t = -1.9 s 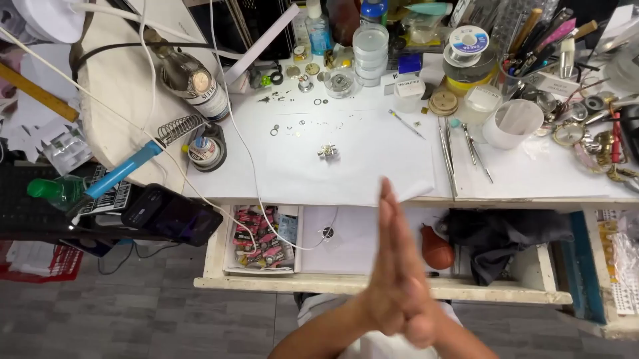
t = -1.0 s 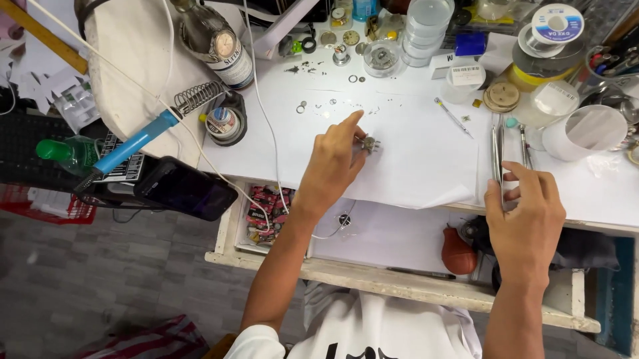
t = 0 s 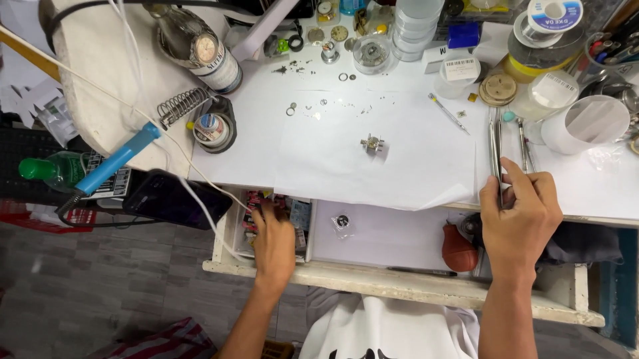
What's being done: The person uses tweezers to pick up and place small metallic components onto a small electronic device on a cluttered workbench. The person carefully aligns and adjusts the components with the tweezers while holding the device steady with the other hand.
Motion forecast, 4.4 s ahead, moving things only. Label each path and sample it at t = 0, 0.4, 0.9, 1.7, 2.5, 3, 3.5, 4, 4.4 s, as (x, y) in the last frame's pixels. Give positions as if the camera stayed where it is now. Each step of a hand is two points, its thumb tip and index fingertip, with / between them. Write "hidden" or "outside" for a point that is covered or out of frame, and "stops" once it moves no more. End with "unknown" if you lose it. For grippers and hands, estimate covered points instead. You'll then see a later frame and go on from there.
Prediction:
slim steel tweezers: (493, 158) (508, 196) (419, 260) (292, 176) (295, 153) (314, 164) (312, 164) (272, 140) (277, 144)
broad steel tweezers: (499, 160) (514, 196) (429, 275) (524, 210) (404, 145) (488, 202) (479, 190) (411, 144) (355, 133)
metal holder with watch movement: (372, 145) (372, 145) (372, 145) (372, 145) (369, 145) (379, 164) stops
white charging cable: (185, 182) (211, 155) stops
left hand: (279, 236)/(283, 239) (363, 257)/(372, 246) (417, 233)/(433, 235) (326, 179)/(318, 169) (316, 146)/(319, 136) (335, 161)/(336, 146) (334, 162)/(335, 152) (289, 131)/(284, 119) (293, 135)/(287, 121)
right hand: (499, 178)/(503, 161) (514, 212)/(526, 201) (447, 312)/(438, 274) (593, 214)/(511, 203) (372, 157)/(379, 137) (455, 180)/(449, 155) (542, 195)/(478, 175) (408, 144)/(398, 135) (362, 142)/(340, 135)

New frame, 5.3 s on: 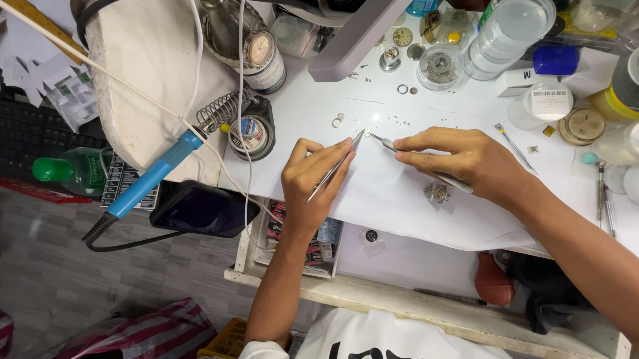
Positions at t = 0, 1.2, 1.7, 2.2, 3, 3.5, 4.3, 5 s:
slim steel tweezers: (335, 167) (380, 200) (375, 195) (374, 185) stops
broad steel tweezers: (421, 164) (479, 257) (478, 252) (478, 255) (473, 249) (471, 247) stops
left hand: (350, 153)/(350, 142) (390, 215)/(393, 192) (375, 224)/(380, 194) (365, 210)/(383, 189) (439, 200)/(440, 176) stops
right hand: (421, 166)/(397, 159) (477, 246)/(470, 249) (475, 243)/(468, 247) (475, 243)/(471, 248) (472, 241)/(467, 245) (471, 239)/(464, 244) stops

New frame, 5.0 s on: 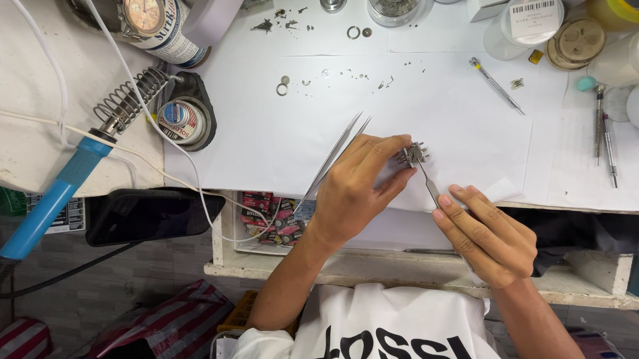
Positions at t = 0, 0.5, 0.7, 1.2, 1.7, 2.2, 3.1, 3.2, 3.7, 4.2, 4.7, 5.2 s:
broad steel tweezers: (446, 213) (447, 215) (448, 215) (473, 222) (498, 211) stops
left hand: (412, 163)/(406, 142) (412, 162)/(413, 154) (412, 164)/(412, 156) (412, 160)/(414, 154) (413, 160)/(414, 152) (412, 159)/(415, 153) (412, 158)/(414, 152) (412, 158)/(414, 152) (412, 158)/(414, 154) (413, 158)/(412, 156) (414, 158)/(413, 155) (416, 159)/(411, 150)
right hand: (450, 204)/(438, 211) (450, 204)/(439, 211) (449, 203)/(439, 211) (459, 210)/(466, 214) (475, 185)/(484, 195) (472, 187)/(477, 196) stops

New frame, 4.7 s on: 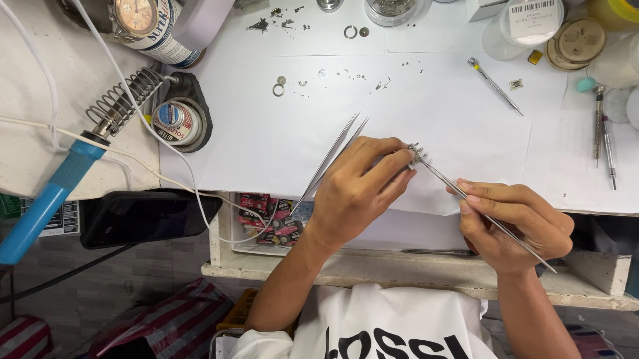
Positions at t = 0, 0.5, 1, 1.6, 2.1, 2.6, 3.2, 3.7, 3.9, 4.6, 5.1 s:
broad steel tweezers: (487, 215) (490, 215) (492, 213) (488, 215) (483, 217) (489, 214) (513, 217) (496, 221) (488, 222) (491, 225) (485, 223)
metal holder with watch movement: (414, 155) (414, 155) (414, 155) (414, 155) (414, 156) (415, 159) (420, 162) (427, 160) stops
left hand: (409, 160)/(408, 158) (411, 162)/(406, 153) (411, 162)/(408, 157) (410, 160)/(406, 159) (411, 160)/(406, 161) (417, 174)/(409, 164) (411, 175)/(415, 166) (421, 167)/(419, 162) (424, 168)/(423, 160) stops
right hand: (471, 189)/(472, 200) (470, 188)/(474, 200) (470, 187)/(475, 194) (471, 188)/(472, 198) (465, 190)/(469, 201) (468, 190)/(474, 199) (482, 197)/(496, 193) (471, 200)/(473, 204) (470, 196)/(470, 195) (466, 191)/(471, 195) (464, 192)/(469, 193)

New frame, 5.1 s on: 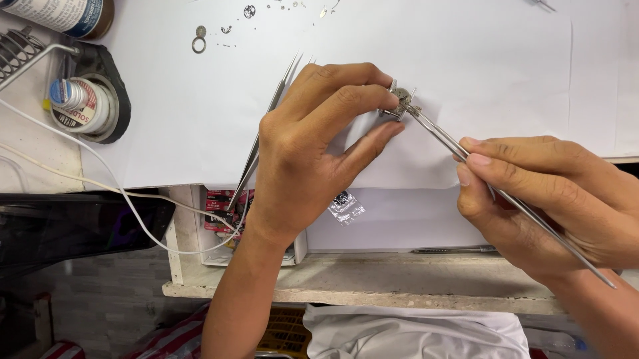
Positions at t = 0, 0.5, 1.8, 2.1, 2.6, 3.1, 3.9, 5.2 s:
broad steel tweezers: (510, 196) (517, 194) (508, 198) (509, 192) (507, 177) (504, 168) (502, 167) (500, 130)
left hand: (400, 114)/(389, 104) (394, 113)/(389, 105) (402, 110)/(394, 111) (401, 108)/(392, 112) (401, 109)/(392, 109) (402, 111)/(391, 104) (402, 111)/(391, 106) (393, 112)/(370, 123)
right hand: (470, 152)/(476, 151) (467, 149)/(482, 151) (462, 144)/(474, 152) (464, 148)/(480, 150) (472, 138)/(486, 140) (477, 134)/(493, 135) (475, 139)/(480, 135) (498, 137)/(506, 110)

